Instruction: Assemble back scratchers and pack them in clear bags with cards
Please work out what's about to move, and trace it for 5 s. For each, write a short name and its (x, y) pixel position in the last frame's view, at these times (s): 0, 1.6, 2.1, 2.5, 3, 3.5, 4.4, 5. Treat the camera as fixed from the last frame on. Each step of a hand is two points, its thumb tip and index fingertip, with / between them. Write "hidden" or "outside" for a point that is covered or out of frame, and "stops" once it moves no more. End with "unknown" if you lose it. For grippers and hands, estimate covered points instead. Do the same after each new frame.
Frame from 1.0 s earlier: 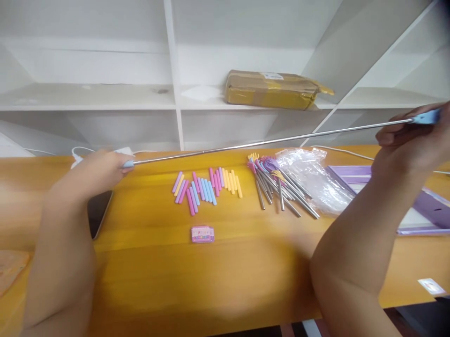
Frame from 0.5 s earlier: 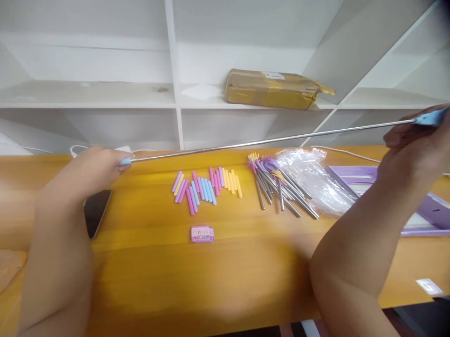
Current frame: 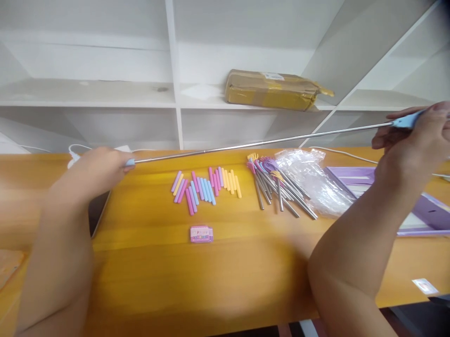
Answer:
blue telescopic back scratcher: (267, 141) (187, 155) (204, 169) (202, 169) (203, 166) (222, 181) (239, 165) (238, 168)
clear plastic bag: hidden hidden hidden (336, 162) (291, 114) (227, 167) (155, 138) (145, 136)
right hand: outside/(392, 121) (308, 160)/(310, 165) (317, 171)/(320, 171) (341, 159)/(332, 160) (291, 127)/(289, 138) (255, 139)/(235, 153) (238, 170)/(235, 181) (242, 167)/(240, 182)

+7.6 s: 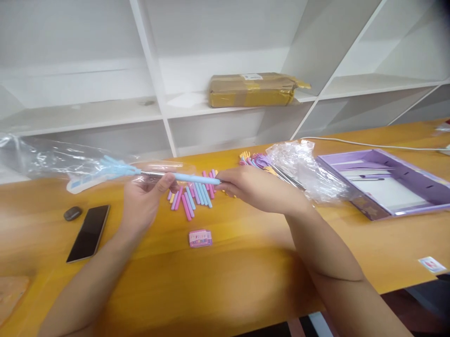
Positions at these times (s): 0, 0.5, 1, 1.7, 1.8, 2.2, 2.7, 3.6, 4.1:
blue telescopic back scratcher: (156, 174) (153, 177) (138, 164) (159, 166) (159, 166) (159, 169) (160, 173) (161, 175) (194, 190)
clear plastic bag: (88, 162) (134, 167) (124, 154) (147, 156) (145, 156) (145, 161) (141, 164) (143, 164) (189, 181)
left hand: (172, 175)/(172, 173) (203, 200)/(204, 197) (190, 184)/(190, 187) (192, 186)/(199, 190) (193, 189)/(200, 190) (205, 199)/(203, 199) (206, 203)/(206, 194) (208, 203)/(205, 201) (215, 230)/(222, 227)
right hand: (216, 187)/(226, 194) (206, 206)/(215, 202) (209, 219)/(203, 185) (203, 193)/(207, 192) (202, 192)/(208, 191) (203, 189)/(207, 188) (199, 197)/(220, 196) (204, 184)/(224, 194) (201, 196)/(207, 195)

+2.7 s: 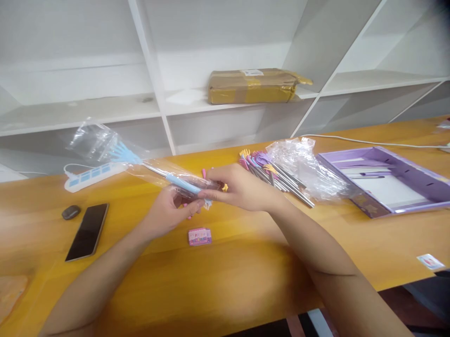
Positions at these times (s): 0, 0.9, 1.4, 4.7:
blue telescopic back scratcher: (158, 171) (160, 173) (193, 189) (315, 121)
clear plastic bag: (139, 162) (141, 162) (188, 179) (323, 102)
left hand: (206, 201)/(206, 192) (208, 202)/(205, 199) (215, 229)/(222, 226) unknown
right hand: (198, 195)/(219, 194) (204, 183)/(224, 192) (200, 195)/(206, 194) (306, 132)/(314, 138)

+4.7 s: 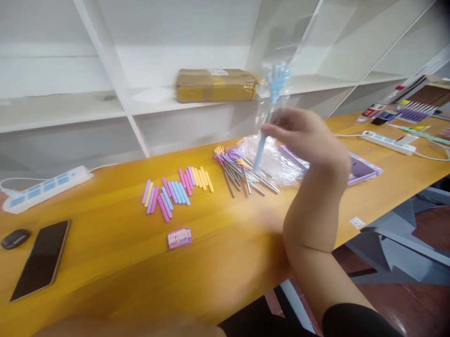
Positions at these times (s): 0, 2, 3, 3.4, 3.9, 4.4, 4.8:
blue telescopic back scratcher: (268, 120) (158, 244) (141, 261) (137, 260) (134, 271) (157, 268) (177, 270)
clear plastic bag: (271, 103) (148, 227) (139, 258) (135, 255) (131, 267) (151, 261) (170, 267)
pink printed card: (179, 238) (179, 238) (179, 238) (176, 238) (141, 193) hidden hidden
right hand: (262, 130)/(269, 135) (162, 267)/(174, 258) (178, 238)/(179, 224) (178, 233)/(181, 228) (190, 190)/(194, 182) (184, 213)/(177, 212) (181, 219)/(163, 222)

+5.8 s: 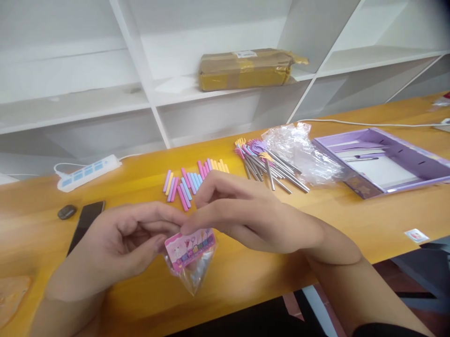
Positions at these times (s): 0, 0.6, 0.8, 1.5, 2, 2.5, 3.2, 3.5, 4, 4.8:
blue telescopic back scratcher: (197, 270) hidden hidden hidden hidden (165, 254) (171, 247) (182, 243) (179, 244) (174, 246)
clear plastic bag: (193, 273) (199, 280) (196, 282) (178, 261) (166, 245) (162, 241) (163, 245) (180, 244) (178, 253) (174, 249)
pink printed card: (190, 248) (192, 263) (191, 263) (184, 269) (183, 233) (166, 235) (164, 233) (155, 245) (177, 236) (181, 224)
left hand: (174, 239)/(197, 224) (173, 244)/(187, 246) (175, 264)/(191, 241) (171, 238)/(171, 244) (164, 231)/(159, 235) (144, 224)/(135, 230) (138, 223)/(121, 222) (141, 235)/(163, 218) (156, 251)/(170, 228) (168, 234)/(173, 231)
right hand: (210, 218)/(184, 232) (206, 235)/(184, 255) (205, 237)/(184, 255) (201, 240)/(179, 258) (191, 243)/(179, 212) (171, 263)/(160, 259) (185, 260)/(193, 254) (185, 256)/(195, 251) (184, 256)/(184, 253) (175, 265)/(187, 239)

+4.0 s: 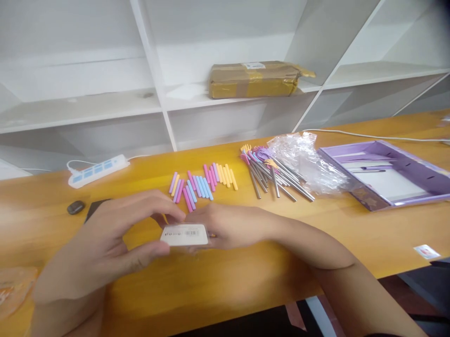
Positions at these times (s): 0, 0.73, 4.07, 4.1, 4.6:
pink printed card: (184, 235) (187, 224) (378, 188) stops
left hand: (174, 243)/(186, 224) (182, 230)/(186, 228) (158, 173)/(159, 170) (157, 174)/(159, 171) (174, 178)/(170, 174)
right hand: (192, 254)/(192, 251) (187, 260)/(197, 237) (279, 143)/(277, 146) (277, 146)/(276, 149) (275, 160)/(278, 161)

